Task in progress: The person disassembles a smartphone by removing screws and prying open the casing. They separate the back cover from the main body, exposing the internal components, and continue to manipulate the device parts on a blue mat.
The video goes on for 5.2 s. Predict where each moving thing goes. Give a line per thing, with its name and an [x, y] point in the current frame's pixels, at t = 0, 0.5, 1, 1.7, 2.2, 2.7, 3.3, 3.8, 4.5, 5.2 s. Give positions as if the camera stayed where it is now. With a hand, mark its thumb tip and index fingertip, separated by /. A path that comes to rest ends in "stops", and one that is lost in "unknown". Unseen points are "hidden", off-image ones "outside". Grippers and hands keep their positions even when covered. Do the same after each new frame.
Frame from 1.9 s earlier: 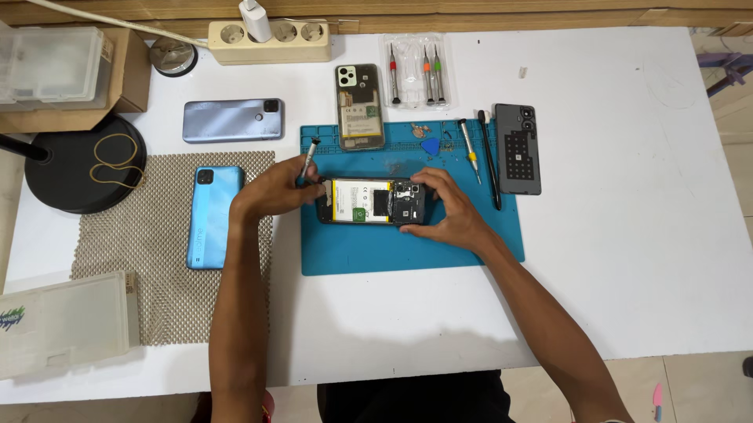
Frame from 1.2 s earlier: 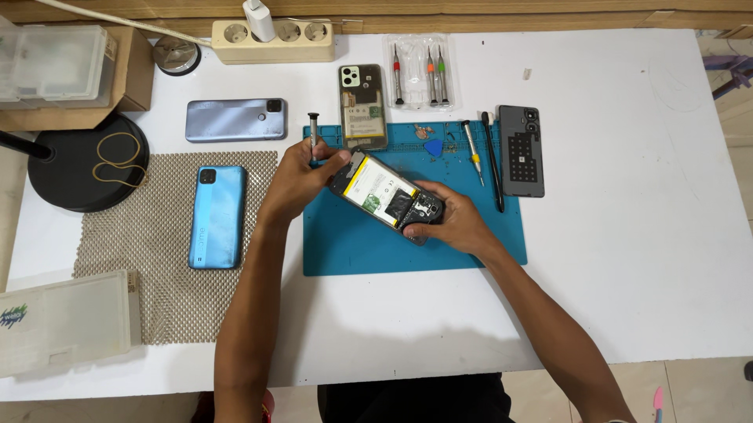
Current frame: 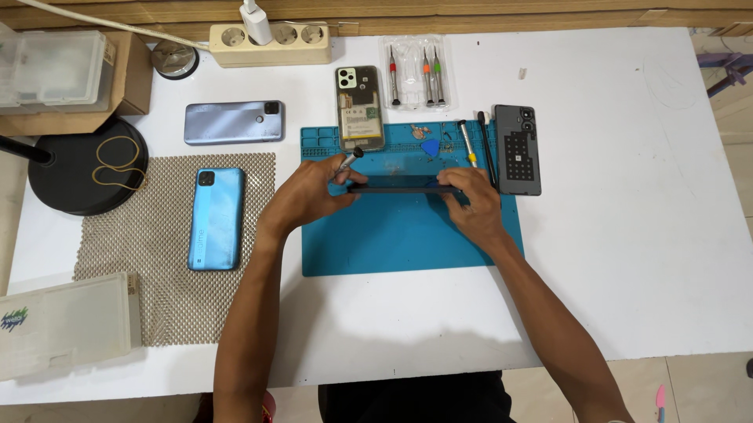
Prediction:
black smartphone with exposed battery: [402, 186] [401, 187] [404, 185] [408, 180] [404, 196] [411, 177] [372, 218] [382, 228] stops
silver screwdriver with black cap: [341, 168] [342, 170] [327, 162] [346, 161] [331, 144] [363, 159] [361, 177] [381, 185] [330, 172] [326, 166]
left hand: [356, 197]/[335, 182] [357, 209]/[335, 188] [353, 188]/[333, 181] [374, 181]/[344, 174] [376, 166]/[343, 163] [397, 175]/[376, 172] [382, 203]/[354, 197] [393, 212]/[374, 200] [341, 182]/[335, 178] [338, 179]/[334, 173]
right hand: [440, 189]/[443, 180] [444, 192]/[436, 191] [452, 192]/[440, 185] [435, 192]/[442, 178] [422, 213]/[423, 192] [419, 206]/[427, 191] [427, 195]/[430, 174] [412, 215]/[417, 198] [389, 199]/[389, 191] [355, 186]/[360, 185]

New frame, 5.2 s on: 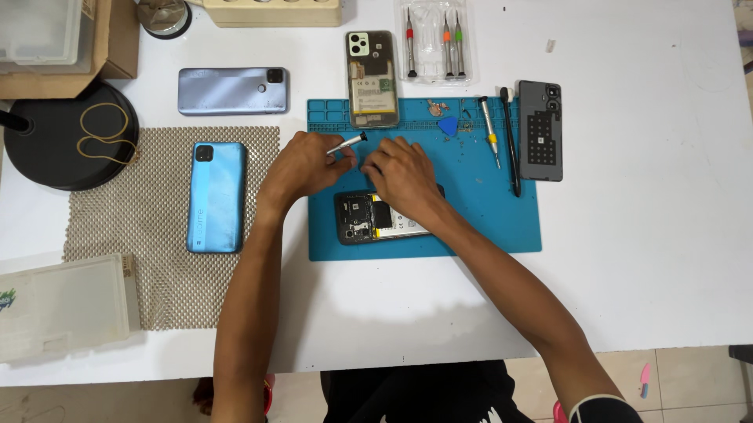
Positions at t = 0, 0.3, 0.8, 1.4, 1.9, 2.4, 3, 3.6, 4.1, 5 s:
silver screwdriver with black cap: [338, 148] [343, 152] [362, 161] [365, 161] [446, 139] [444, 138] [304, 161] [293, 157] [296, 157] [319, 160]
left hand: [351, 163]/[346, 155] [355, 165]/[353, 159] [361, 169]/[355, 170] [361, 167]/[354, 162] [449, 147]/[442, 144] [454, 148]/[447, 143] [324, 165]/[319, 168] [292, 153]/[309, 163] [301, 153]/[315, 157] [325, 159]/[336, 166]
right hand: [368, 170]/[373, 169] [402, 153]/[401, 152] [390, 141]/[392, 138] [414, 135]/[412, 138] [470, 154]/[468, 150] [462, 160]/[471, 153] [350, 198]/[354, 192] [316, 205]/[320, 201] [440, 149]/[443, 142] [470, 147]/[475, 136]

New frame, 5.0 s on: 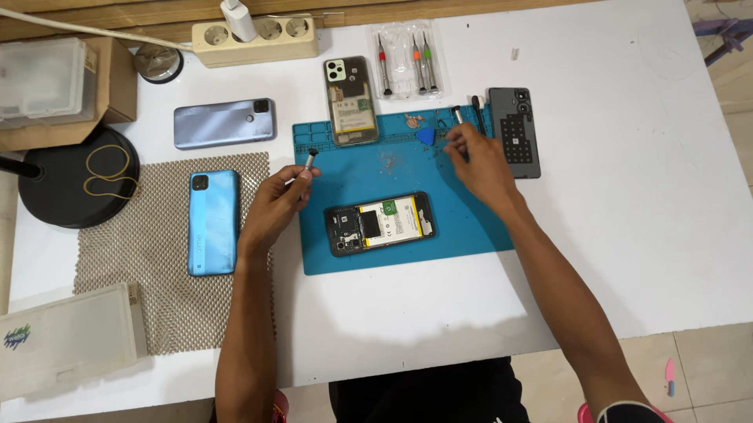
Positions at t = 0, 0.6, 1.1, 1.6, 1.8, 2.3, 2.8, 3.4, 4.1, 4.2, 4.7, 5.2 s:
black smartphone with exposed battery: [379, 223] [379, 223] [379, 223] [379, 223] [379, 223] [379, 223] [379, 223] [379, 223] [379, 223] [379, 223] [381, 222] [406, 202]
silver screwdriver with black cap: [304, 174] [311, 175] [315, 177] [317, 176] [319, 175] [320, 175] [319, 175] [320, 175] [306, 195] [310, 198] [321, 202] [346, 197]
left hand: [309, 173]/[321, 178] [317, 176]/[329, 181] [320, 177]/[331, 181] [320, 177]/[331, 181] [321, 178]/[333, 182] [322, 178]/[332, 183] [321, 178]/[332, 182] [323, 178]/[332, 183] [339, 231]/[311, 212] [336, 248]/[316, 212] [335, 264]/[323, 217] [367, 240]/[353, 185]
right hand: [445, 149]/[449, 138] [455, 151]/[456, 139] [449, 157]/[435, 149] [453, 163]/[430, 156] [462, 158]/[444, 151] [454, 161]/[433, 153] [460, 157]/[439, 153] [454, 156]/[435, 152] [467, 163]/[451, 148] [468, 166]/[459, 148] [448, 164]/[443, 148] [422, 243]/[416, 184]

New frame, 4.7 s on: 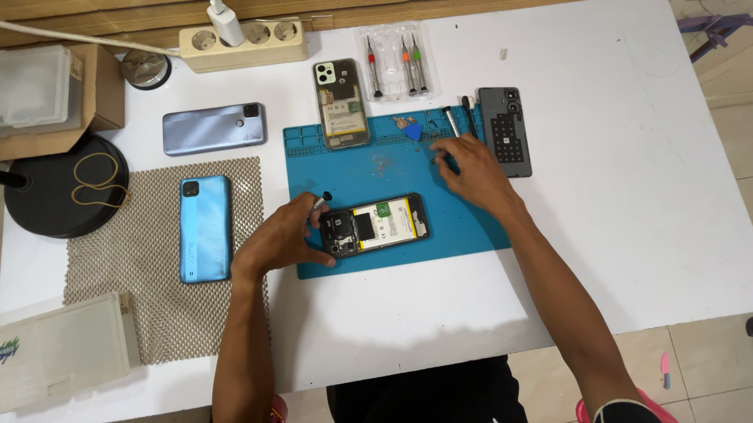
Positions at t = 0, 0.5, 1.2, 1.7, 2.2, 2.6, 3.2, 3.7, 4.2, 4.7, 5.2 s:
black smartphone with exposed battery: [374, 226] [399, 205] [409, 210] [399, 193] [391, 183] [394, 185] [416, 194] [460, 225] [461, 149] [449, 147] [441, 159]
silver screwdriver with black cap: [314, 207] [336, 201] [330, 181] stops
silver screwdriver with yellow band: [454, 128] [454, 128] [454, 128] [454, 128] [454, 128] [454, 128] [454, 128] [454, 128] [488, 119] [447, 125] [390, 135]
left hand: [330, 269]/[317, 222] [361, 244]/[346, 189] [331, 186]/[329, 174] [351, 198]/[354, 169] [383, 203]/[386, 174] [382, 197]/[384, 170] [387, 178]/[379, 165] [439, 150]/[462, 134] [457, 151]/[464, 137] [395, 149]/[402, 125] [376, 156]/[382, 139]
right hand: [441, 166]/[435, 150] [417, 246]/[409, 186] [420, 246]/[413, 186] [398, 232]/[415, 174] [384, 216]/[409, 167] [381, 212]/[417, 168] [396, 218]/[436, 190] [436, 244]/[477, 218] [470, 157]/[442, 150] [482, 147]/[429, 135] [446, 137]/[426, 138]

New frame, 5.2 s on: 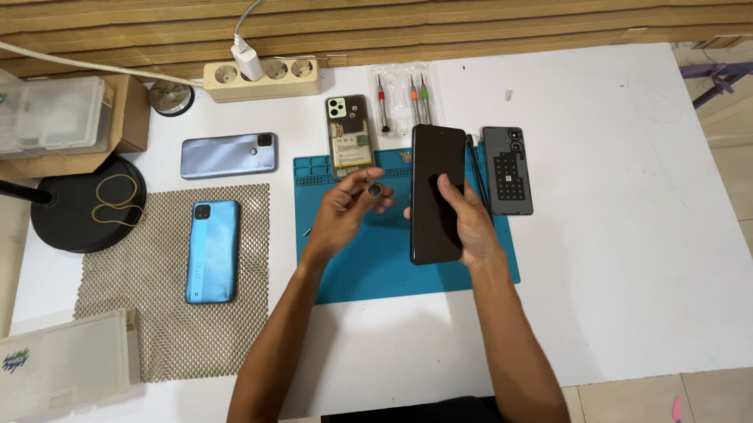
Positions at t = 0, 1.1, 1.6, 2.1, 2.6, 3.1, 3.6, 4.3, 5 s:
black smartphone with exposed battery: [438, 194] [473, 196] [483, 193] [490, 190] [492, 189] [493, 190] [458, 210] [429, 226] [428, 228]
silver screwdriver with yellow band: [373, 190] [330, 183] [419, 224] [434, 219] [430, 215] [432, 196] [399, 196] [382, 204] [382, 205]
left hand: [375, 188]/[383, 172] [348, 185]/[349, 189] [433, 229]/[431, 221] [433, 219]/[434, 214] [440, 224]/[437, 216] [436, 199]/[432, 194] [412, 185]/[418, 186] [404, 193]/[407, 191] [401, 196]/[405, 193]
right hand: [442, 175]/[424, 173] [483, 176]/[460, 175] [495, 171]/[470, 174] [502, 170]/[477, 174] [505, 169]/[483, 172] [505, 169]/[484, 174] [460, 202]/[438, 184] [415, 228]/[419, 193] [414, 230]/[420, 194]

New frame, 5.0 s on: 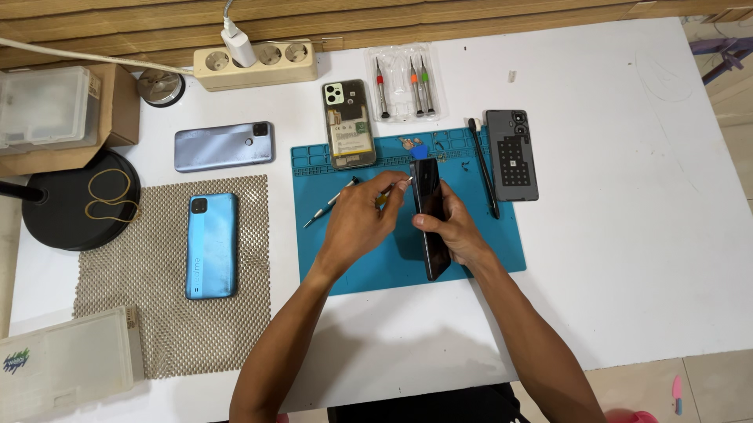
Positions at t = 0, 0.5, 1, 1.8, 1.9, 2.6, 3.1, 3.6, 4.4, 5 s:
left hand: [403, 186]/[407, 183] [391, 193]/[391, 189] [396, 219]/[381, 192] [397, 193]/[402, 183] [399, 191]/[403, 183] [387, 213]/[382, 189] [382, 209]/[391, 187] [399, 197]/[409, 186] [381, 212]/[383, 195] [396, 223]/[383, 198]
right hand: [417, 221]/[422, 183] [401, 228]/[420, 188] [399, 231]/[424, 193] [411, 226]/[419, 185] [414, 225]/[419, 185] [399, 230]/[423, 193] [401, 231]/[419, 189] [415, 227]/[414, 191] [402, 232]/[427, 195] [402, 230]/[436, 192]

